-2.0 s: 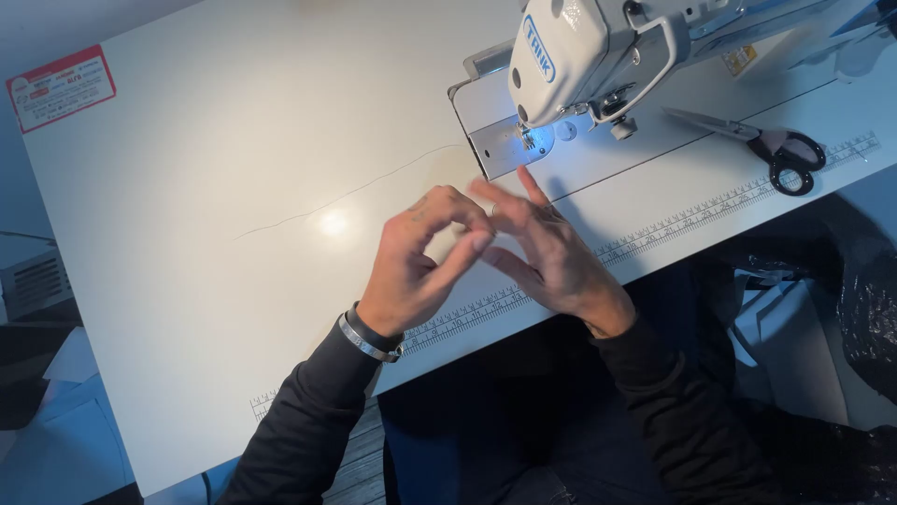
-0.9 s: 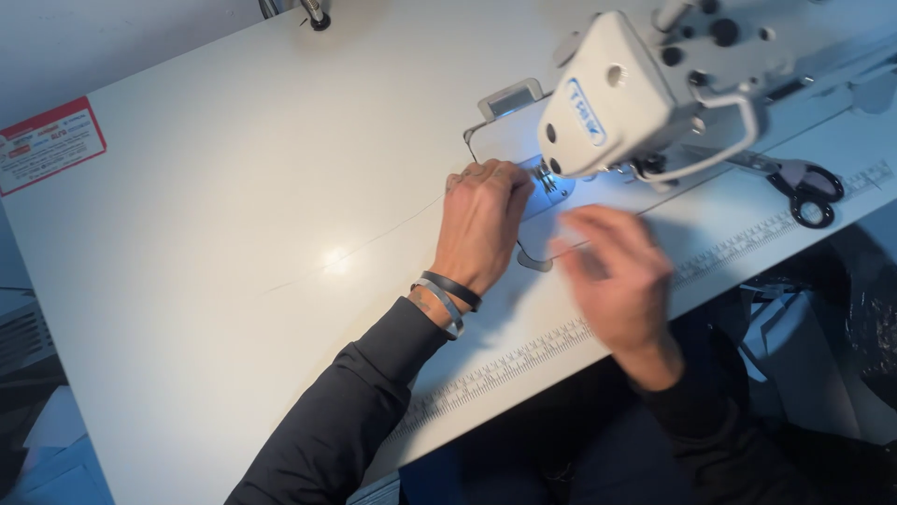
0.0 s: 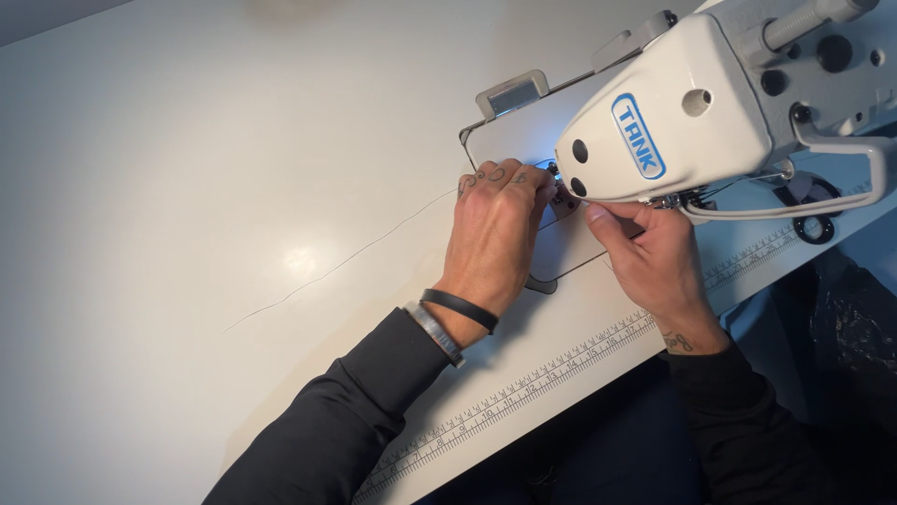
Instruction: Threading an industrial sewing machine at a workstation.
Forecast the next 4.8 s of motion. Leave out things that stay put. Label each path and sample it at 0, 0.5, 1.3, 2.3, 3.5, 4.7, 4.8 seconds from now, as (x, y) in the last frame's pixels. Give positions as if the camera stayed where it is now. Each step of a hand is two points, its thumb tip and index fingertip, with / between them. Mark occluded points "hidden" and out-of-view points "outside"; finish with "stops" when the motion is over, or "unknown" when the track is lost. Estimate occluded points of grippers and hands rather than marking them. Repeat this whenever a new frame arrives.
left hand: (542, 193)/(543, 189) (529, 202)/(538, 194) (535, 199)/(539, 192) (534, 199)/(539, 189) (531, 214)/(540, 197) (529, 209)/(531, 200) (527, 210)/(527, 199)
right hand: (594, 212)/(586, 200) (587, 217)/(575, 194) (587, 221)/(580, 211) (583, 223)/(577, 213) (606, 212)/(615, 171) (614, 211)/(620, 193) (616, 210)/(619, 193)

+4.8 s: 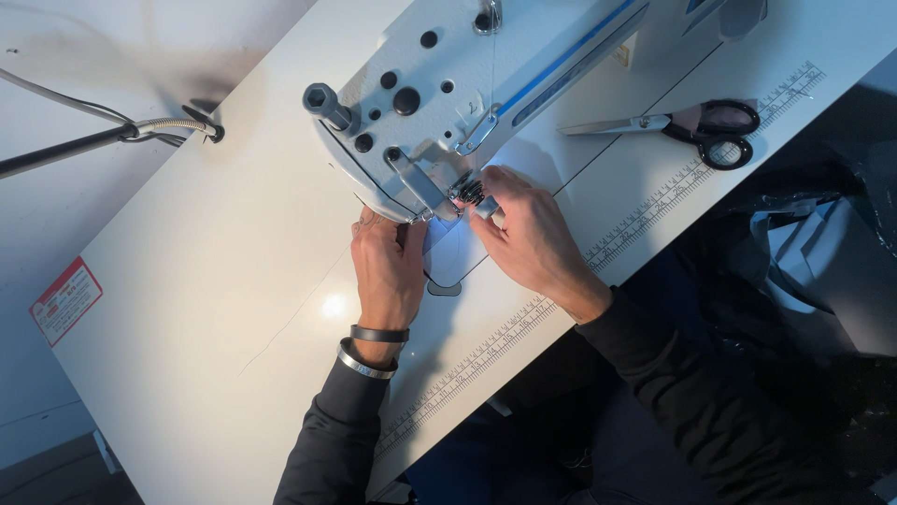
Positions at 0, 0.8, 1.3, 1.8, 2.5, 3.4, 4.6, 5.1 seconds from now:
thin sewing thread: hidden (440, 228) (432, 235) (433, 232) (409, 220) (390, 218) stops
left hand: (420, 225)/(418, 216) (437, 240)/(436, 237) (431, 242)/(428, 239) (436, 250)/(429, 238) (407, 233)/(406, 232) (397, 236)/(394, 242) stops
right hand: (469, 208)/(469, 192) (448, 244)/(443, 220) (439, 239)/(440, 230) (441, 232)/(440, 218) (448, 218)/(452, 197) (436, 236)/(418, 213) stops

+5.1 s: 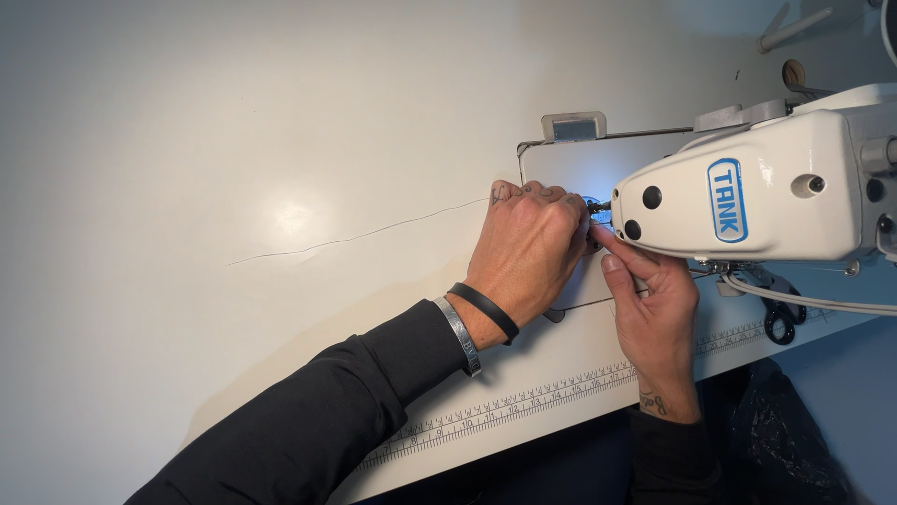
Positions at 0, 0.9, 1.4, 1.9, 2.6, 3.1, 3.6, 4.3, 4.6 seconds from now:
thin sewing thread: (590, 210) (588, 216) (583, 234) (578, 236) (579, 230) (606, 268) (592, 265) (577, 219) (571, 202)
left hand: (584, 235)/(567, 234) (586, 230)/(567, 235) (576, 235)/(568, 233) (573, 232)/(558, 233) (580, 227)/(562, 224) (590, 266)/(585, 267) (592, 264)/(582, 265) (563, 228)/(563, 225) (566, 220)/(551, 223)
right hand: (605, 259)/(601, 226) (619, 255)/(613, 229) (628, 253)/(633, 227) (618, 245)/(626, 232) (627, 245)/(640, 221) (588, 305)/(622, 274) (565, 295)/(581, 293) (593, 255)/(598, 237) (593, 255)/(609, 225)

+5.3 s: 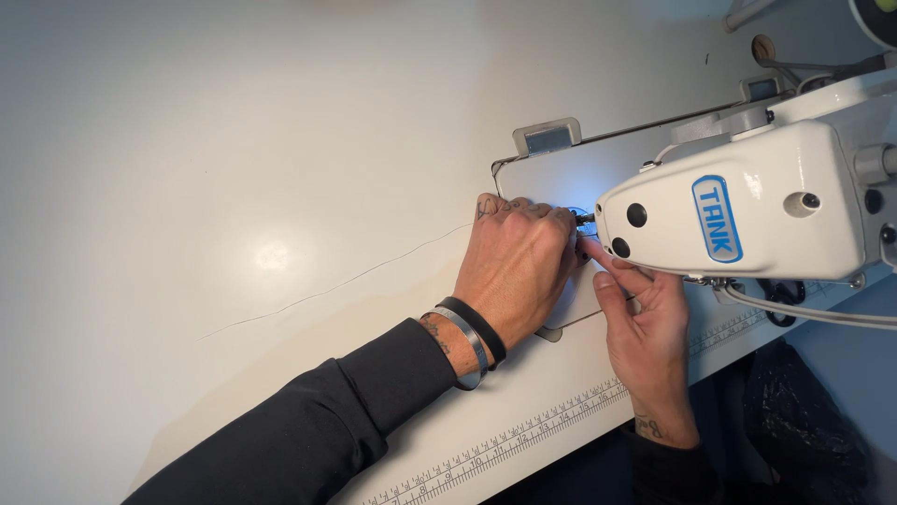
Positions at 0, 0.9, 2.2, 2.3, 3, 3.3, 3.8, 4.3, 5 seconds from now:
thin sewing thread: (576, 224) (578, 225) (582, 225) (582, 225) (566, 243) (560, 247) (553, 244) hidden hidden
left hand: (572, 251)/(552, 248) (575, 253)/(555, 247) (571, 245)/(556, 246) (573, 245)/(558, 246) (560, 243)/(552, 237) (551, 242)/(535, 246) (545, 241)/(529, 245) (545, 239)/(522, 243) (535, 250)/(530, 221)
right hand: (599, 276)/(615, 243) (602, 278)/(618, 248) (606, 275)/(613, 245) (608, 273)/(608, 247) (610, 262)/(603, 248) (610, 266)/(624, 243) (604, 265)/(628, 242) (596, 234)/(605, 220) (600, 248)/(591, 224)

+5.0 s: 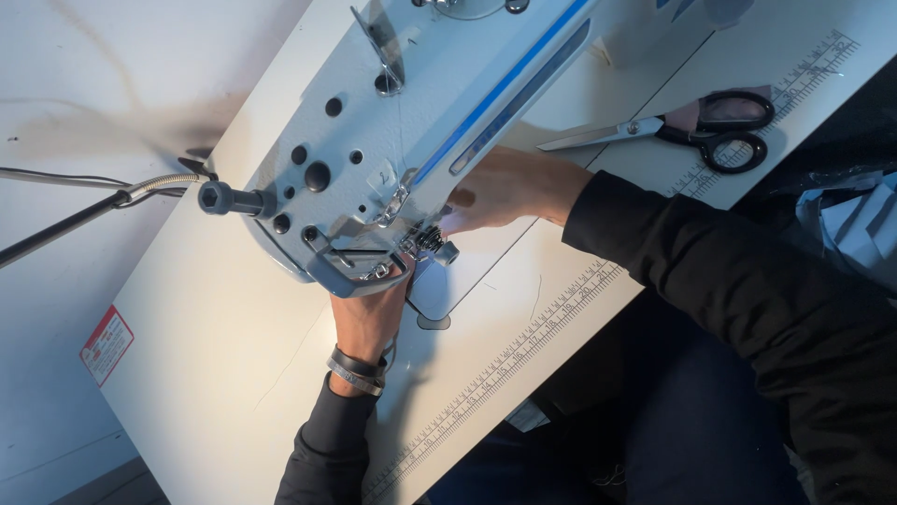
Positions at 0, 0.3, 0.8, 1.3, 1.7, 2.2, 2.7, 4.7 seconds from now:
black-handled scissors: (669, 128) (669, 128) (669, 128) (669, 128) (669, 128) (669, 128) (669, 128) (588, 362)
thin sewing thread: hidden hidden hidden hidden hidden hidden (404, 312) (379, 311)
left hand: (409, 260)/(391, 242) (412, 259)/(389, 242) (404, 259)/(388, 245) (409, 258)/(387, 240) (410, 259)/(386, 238) (415, 264)/(395, 242) (401, 323)/(400, 326) (377, 320)/(375, 326)
right hand: (445, 229)/(440, 208) (449, 228)/(452, 213) (448, 228)/(453, 217) (454, 228)/(454, 213) (453, 220)/(447, 209) (457, 215)/(448, 213) (599, 192)/(592, 171) (608, 397)/(606, 366)

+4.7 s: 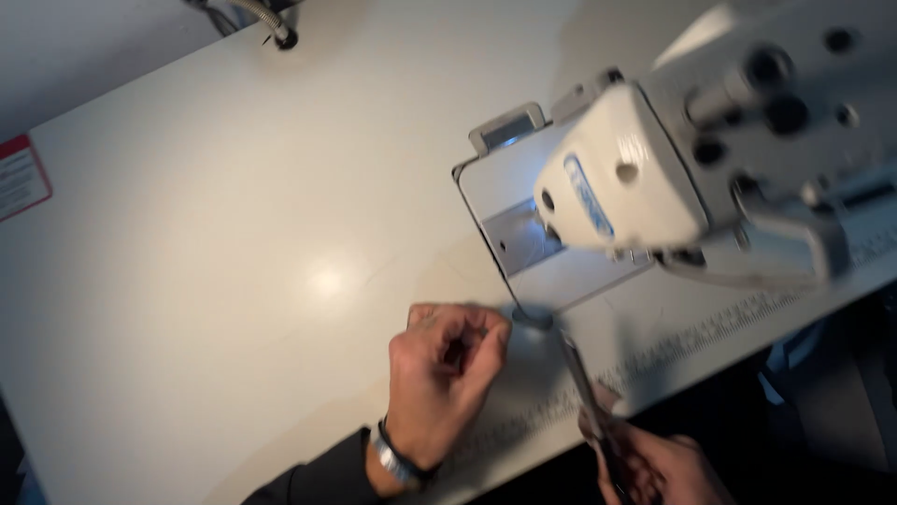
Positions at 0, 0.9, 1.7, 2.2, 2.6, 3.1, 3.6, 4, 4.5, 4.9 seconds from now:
black-handled scissors: (600, 428) (725, 380) (720, 227) (631, 276) stops
thin sewing thread: (510, 321) (498, 326) (494, 343) (454, 247) (485, 223) (492, 233) (481, 231) stops
left hand: (504, 331)/(496, 338) (495, 332)/(491, 337) (483, 354)/(493, 354) (450, 260)/(457, 264) (482, 245)/(478, 254) stops
right hand: (602, 467)/(598, 433) (716, 414)/(723, 398) (781, 224)/(763, 193) (534, 347)/(519, 313) (541, 348)/(529, 302) (564, 272)/(562, 230) (563, 277)/(562, 235) stops

